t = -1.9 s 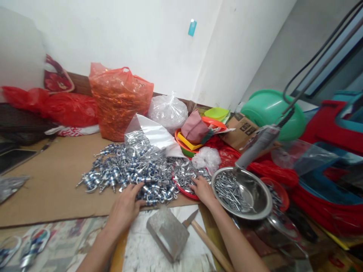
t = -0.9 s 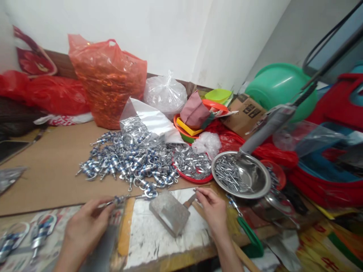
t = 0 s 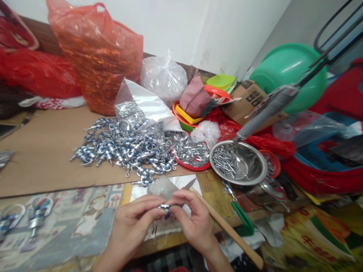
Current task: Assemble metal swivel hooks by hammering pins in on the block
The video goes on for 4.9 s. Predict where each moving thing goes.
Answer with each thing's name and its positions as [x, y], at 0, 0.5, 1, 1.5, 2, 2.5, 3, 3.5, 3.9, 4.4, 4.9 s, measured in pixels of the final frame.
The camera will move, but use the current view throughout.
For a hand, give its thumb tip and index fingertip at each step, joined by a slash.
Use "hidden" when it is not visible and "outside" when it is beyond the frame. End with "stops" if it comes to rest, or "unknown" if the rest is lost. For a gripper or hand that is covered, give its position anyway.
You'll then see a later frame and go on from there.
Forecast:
wooden-handled hammer: [220, 221] [220, 221] [220, 221] [220, 221] [220, 221] [220, 221] [217, 217] [220, 236] [218, 237] [219, 212] [219, 214]
left hand: [161, 208]/[165, 205] [161, 210]/[165, 212] [166, 213]/[157, 187] [163, 208]/[155, 189] [164, 208]/[151, 187] [164, 208]/[152, 187] [164, 209]/[151, 188] [164, 210]/[151, 188] [164, 209]/[152, 188] [162, 210]/[162, 209] [163, 212]/[165, 212]
right hand: [172, 209]/[174, 195] [177, 223]/[166, 218] [171, 216]/[168, 212] [191, 154]/[193, 150] [168, 202]/[163, 205] [167, 219]/[167, 221] [204, 201]/[203, 190] [207, 224]/[194, 202] [205, 232]/[187, 211] [203, 187]/[199, 183] [190, 158]/[190, 155]

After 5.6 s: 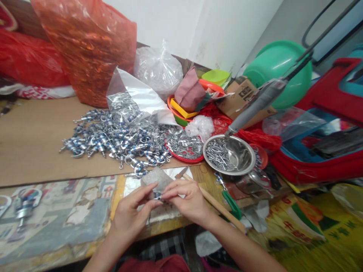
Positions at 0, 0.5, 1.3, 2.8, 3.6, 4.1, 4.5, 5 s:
left hand: [159, 200]/[159, 184] [161, 200]/[168, 194] [160, 196]/[160, 200] [152, 195]/[143, 176] stops
right hand: [168, 195]/[159, 201] [164, 198]/[166, 198] [173, 211]/[162, 210] [173, 171]/[170, 171] [167, 201]/[153, 197] [168, 200]/[154, 195] [161, 190]/[157, 187] [161, 191]/[154, 191]

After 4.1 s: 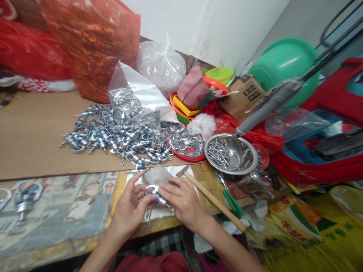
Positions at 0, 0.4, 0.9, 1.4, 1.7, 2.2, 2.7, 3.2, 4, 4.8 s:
wooden-handled hammer: [212, 198] [212, 198] [212, 198] [212, 198] [211, 198] [204, 209] [205, 211] [210, 200] [204, 194] [204, 194]
left hand: [154, 192]/[145, 172] [154, 193]/[145, 172] [155, 193]/[146, 172] [155, 192]/[146, 172] [154, 192]/[146, 173] [154, 193]/[146, 172] [153, 191]/[145, 171] [156, 195]/[157, 195] [157, 193]/[160, 190] [156, 194]/[161, 187]
right hand: [170, 198]/[156, 192] [163, 188]/[159, 184] [163, 188]/[156, 188] [162, 186]/[157, 180] [199, 188]/[199, 180] [194, 205]/[178, 190] [194, 207]/[179, 192] [194, 188]/[192, 178] [190, 147]/[188, 148] [163, 191]/[163, 183]

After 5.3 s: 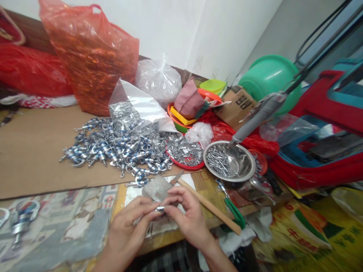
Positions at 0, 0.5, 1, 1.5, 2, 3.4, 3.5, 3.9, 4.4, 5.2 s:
wooden-handled hammer: [205, 203] [205, 203] [205, 203] [205, 203] [205, 203] [205, 203] [205, 203] [205, 203] [205, 203] [212, 227]
left hand: [156, 213]/[163, 208] [156, 212]/[161, 211] [161, 209]/[154, 189] [159, 209]/[147, 185] stops
right hand: [167, 208]/[168, 195] [176, 217]/[163, 215] [184, 175]/[180, 174] [187, 157]/[184, 154] [164, 202]/[160, 206] [165, 203]/[155, 207] [164, 207]/[154, 208] [169, 214]/[158, 205] [170, 214]/[156, 204] [202, 224]/[187, 208]

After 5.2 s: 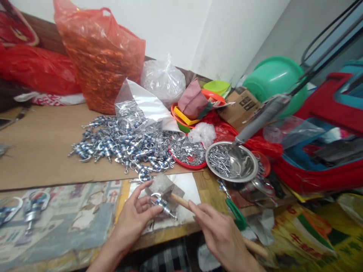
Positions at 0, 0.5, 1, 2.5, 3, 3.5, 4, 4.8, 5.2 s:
wooden-handled hammer: [213, 223] [212, 212] [206, 205] [211, 206] stops
silver and blue swivel hook: [163, 205] [102, 192] [31, 201] stops
silver and blue swivel hook: hidden hidden hidden [158, 192] [163, 204] [165, 206] [162, 204] stops
left hand: [162, 204]/[152, 182] [106, 198]/[88, 179] unknown
right hand: [203, 220]/[189, 203] [201, 208]/[199, 194] [197, 196]/[193, 190] [166, 189]/[160, 194] [165, 213]/[164, 201] [177, 215]/[164, 213] [169, 213]/[164, 208] [190, 155]/[187, 154] [169, 200]/[160, 201]

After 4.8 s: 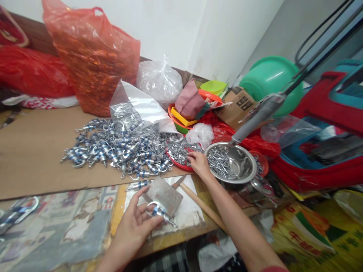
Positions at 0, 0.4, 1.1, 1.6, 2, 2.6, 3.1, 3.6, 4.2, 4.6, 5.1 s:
wooden-handled hammer: [206, 209] [206, 209] [206, 209] [210, 213] [217, 217] [208, 208] stops
left hand: [163, 211]/[149, 188] [163, 212]/[149, 187] [163, 214]/[150, 188] [163, 213]/[149, 188] [163, 214]/[148, 188] [162, 211]/[161, 211] [157, 206]/[158, 204] [162, 209]/[156, 188] [159, 211]/[163, 210] [159, 214]/[160, 209] [164, 212]/[152, 190]
right hand: [188, 157]/[185, 156] [167, 207]/[158, 208] [168, 218]/[160, 210] [197, 202]/[195, 190] [205, 213]/[195, 199] [196, 202]/[193, 192] [187, 153]/[186, 154] [168, 199]/[163, 204] [174, 228]/[164, 218] [173, 221]/[162, 218] [191, 161]/[187, 160]

